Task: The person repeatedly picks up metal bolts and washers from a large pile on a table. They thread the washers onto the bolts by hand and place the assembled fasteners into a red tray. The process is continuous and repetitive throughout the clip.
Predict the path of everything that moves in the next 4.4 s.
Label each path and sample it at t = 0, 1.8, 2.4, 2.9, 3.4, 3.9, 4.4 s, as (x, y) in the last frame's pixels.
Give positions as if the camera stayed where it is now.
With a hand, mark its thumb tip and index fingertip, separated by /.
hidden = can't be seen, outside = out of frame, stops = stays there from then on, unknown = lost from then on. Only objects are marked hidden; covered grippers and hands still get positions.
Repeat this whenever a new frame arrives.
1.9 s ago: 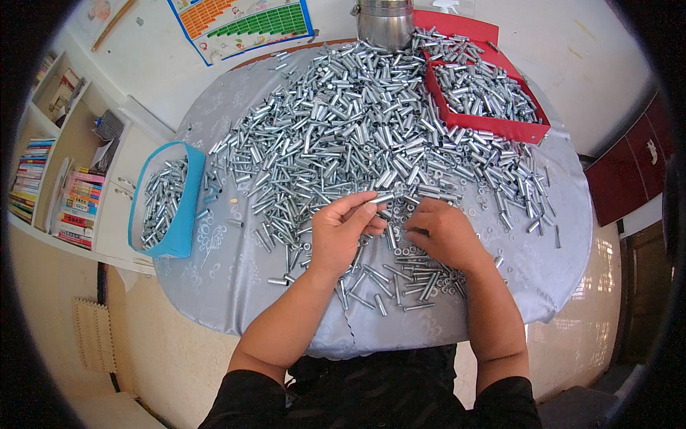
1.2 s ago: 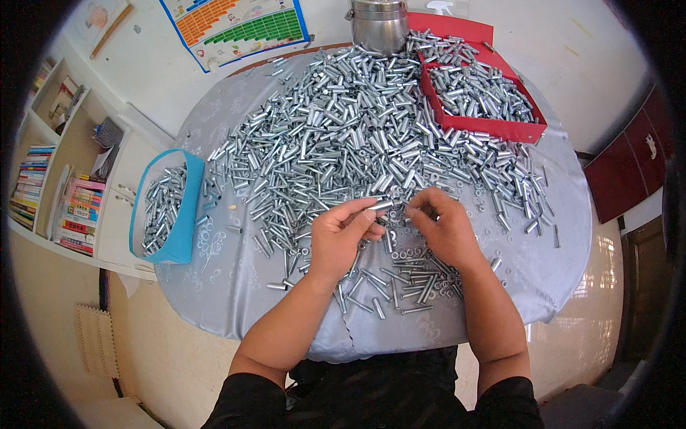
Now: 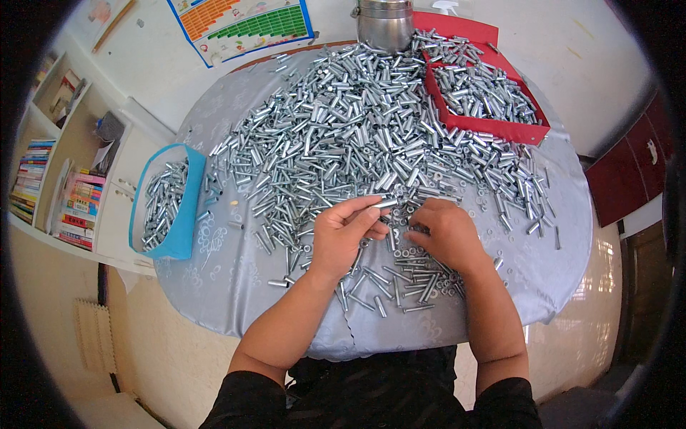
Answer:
silver sleeve anchor bolt: (385, 203) (395, 211) (395, 211) (396, 211) (396, 213) (397, 212) hidden
left hand: (373, 212)/(379, 198) (382, 218)/(388, 205) (382, 217)/(388, 205) (382, 217)/(388, 205) (382, 218)/(388, 206) (383, 220)/(389, 208) (360, 204)/(365, 194)
right hand: (415, 236)/(418, 224) (418, 210)/(415, 212) (412, 222)/(412, 212) (415, 212)/(414, 216) (412, 219)/(411, 214) (413, 213)/(411, 212) (496, 161)/(481, 153)

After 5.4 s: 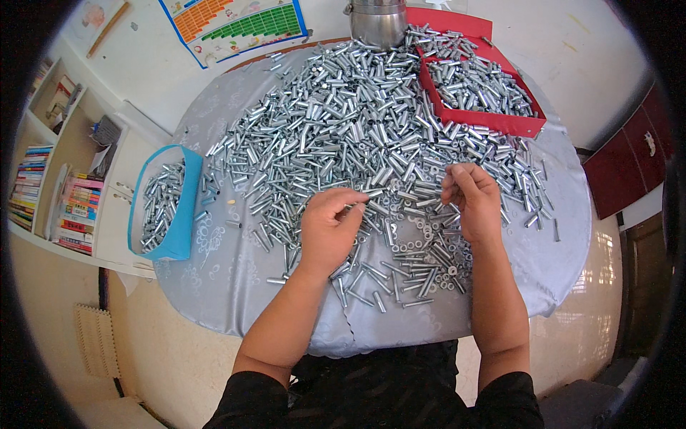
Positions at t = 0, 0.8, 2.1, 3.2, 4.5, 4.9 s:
left hand: (359, 206)/(363, 200) (363, 209)/(366, 201) (368, 228)/(372, 220) (350, 197)/(354, 189) (367, 204)/(370, 193) (369, 206)/(371, 195)
right hand: (458, 168)/(450, 172) (417, 220)/(419, 211) (408, 209)/(406, 185) (413, 199)/(411, 190) (412, 220)/(413, 212) (413, 220)/(413, 212)

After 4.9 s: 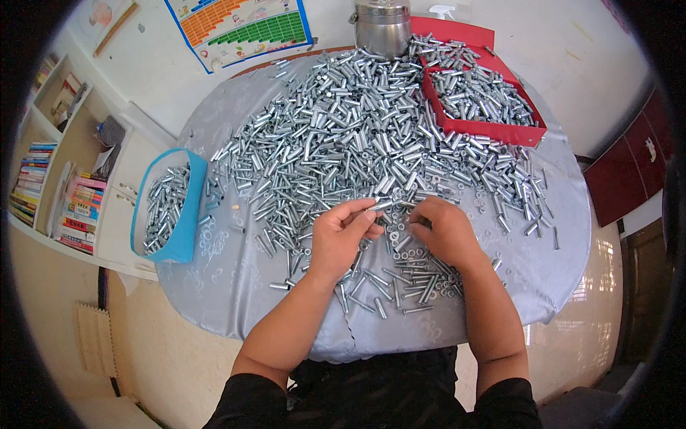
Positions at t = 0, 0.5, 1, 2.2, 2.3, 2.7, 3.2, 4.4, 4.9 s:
silver sleeve anchor bolt: (381, 205) (390, 210) (384, 206) (389, 210) stops
right hand: (415, 228)/(415, 221) (411, 217)/(413, 209) (417, 216)/(417, 209) (413, 214)/(414, 205) (413, 214)/(414, 206) (415, 209)/(413, 203) (409, 215)/(406, 205) (416, 213)/(414, 201) (410, 213)/(411, 202)

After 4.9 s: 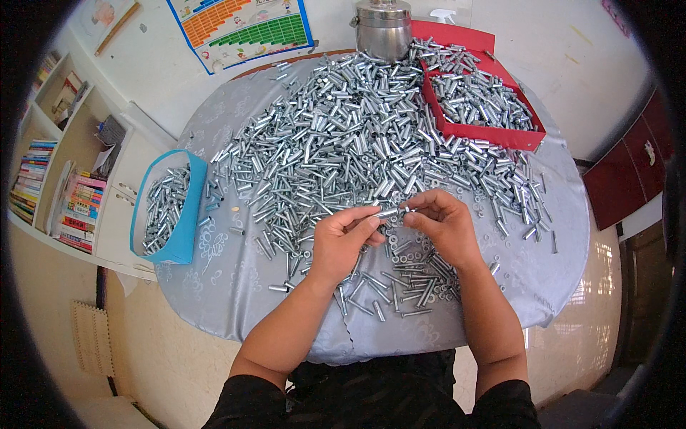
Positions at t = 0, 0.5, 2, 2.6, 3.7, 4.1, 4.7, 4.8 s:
left hand: (374, 221)/(377, 208) (376, 224)/(381, 212) (376, 224)/(381, 211) (376, 223)/(381, 212) (351, 209)/(349, 193) (345, 206)/(345, 192) (347, 208)/(348, 197) (350, 214)/(353, 200)
right hand: (409, 216)/(409, 206) (409, 221)/(408, 209) (411, 220)/(409, 217) (409, 222)/(406, 215) (420, 219)/(417, 220) (471, 174)/(452, 171) (459, 180)/(447, 185) (458, 182)/(446, 186)

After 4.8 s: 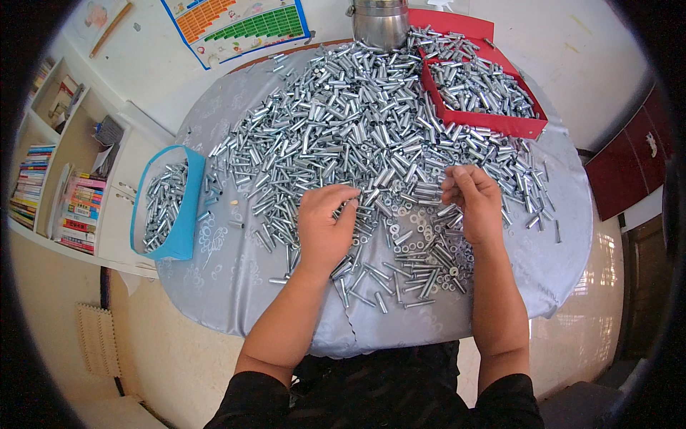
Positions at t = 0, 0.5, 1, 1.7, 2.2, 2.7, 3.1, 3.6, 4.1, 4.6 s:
silver sleeve anchor bolt: hidden hidden hidden (364, 192) (365, 193) (373, 200) (381, 203) (383, 204) (384, 205) (372, 194)
left hand: (350, 204)/(352, 190) (347, 212)/(350, 200) (352, 207)/(350, 201) (347, 198)/(348, 189) (348, 197)/(349, 187) (357, 201)/(359, 192) (363, 203)/(367, 194) (362, 202)/(367, 194) (374, 211)/(378, 197) (362, 201)/(367, 190)
right hand: (459, 169)/(447, 174) (395, 219)/(398, 210) (405, 211)/(406, 204) (399, 230)/(394, 216) (398, 220)/(394, 210) (408, 210)/(404, 197) (407, 212)/(402, 200) (402, 216)/(400, 202) (407, 209)/(408, 204) (408, 218)/(405, 210)

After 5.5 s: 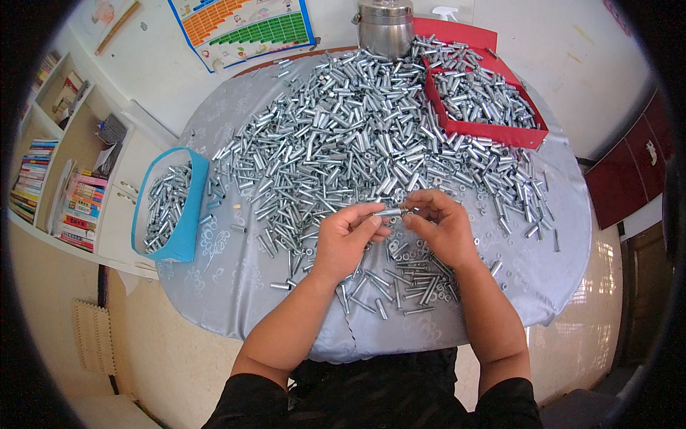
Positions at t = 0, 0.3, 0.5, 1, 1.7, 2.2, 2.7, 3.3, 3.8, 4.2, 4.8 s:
silver sleeve anchor bolt: (387, 212) (385, 210) (374, 202) (375, 203) (388, 212) (390, 214) (390, 215) (380, 205) (386, 210) (389, 213) (392, 214)
left hand: (376, 219)/(382, 207) (373, 216)/(380, 204) (364, 210)/(369, 198) (365, 210)/(370, 199) (375, 218)/(381, 206) (376, 219)/(383, 207) (376, 219)/(383, 208) (368, 212)/(374, 201) (373, 217)/(378, 204) (376, 219)/(381, 206) (378, 220)/(386, 208)
right hand: (407, 219)/(409, 209) (410, 217)/(409, 205) (414, 224)/(411, 214) (410, 236)/(407, 229) (411, 216)/(411, 210) (407, 222)/(407, 212) (409, 220)/(408, 217) (407, 237)/(404, 229) (409, 217)/(413, 206) (407, 220)/(409, 207) (416, 207)/(415, 212)

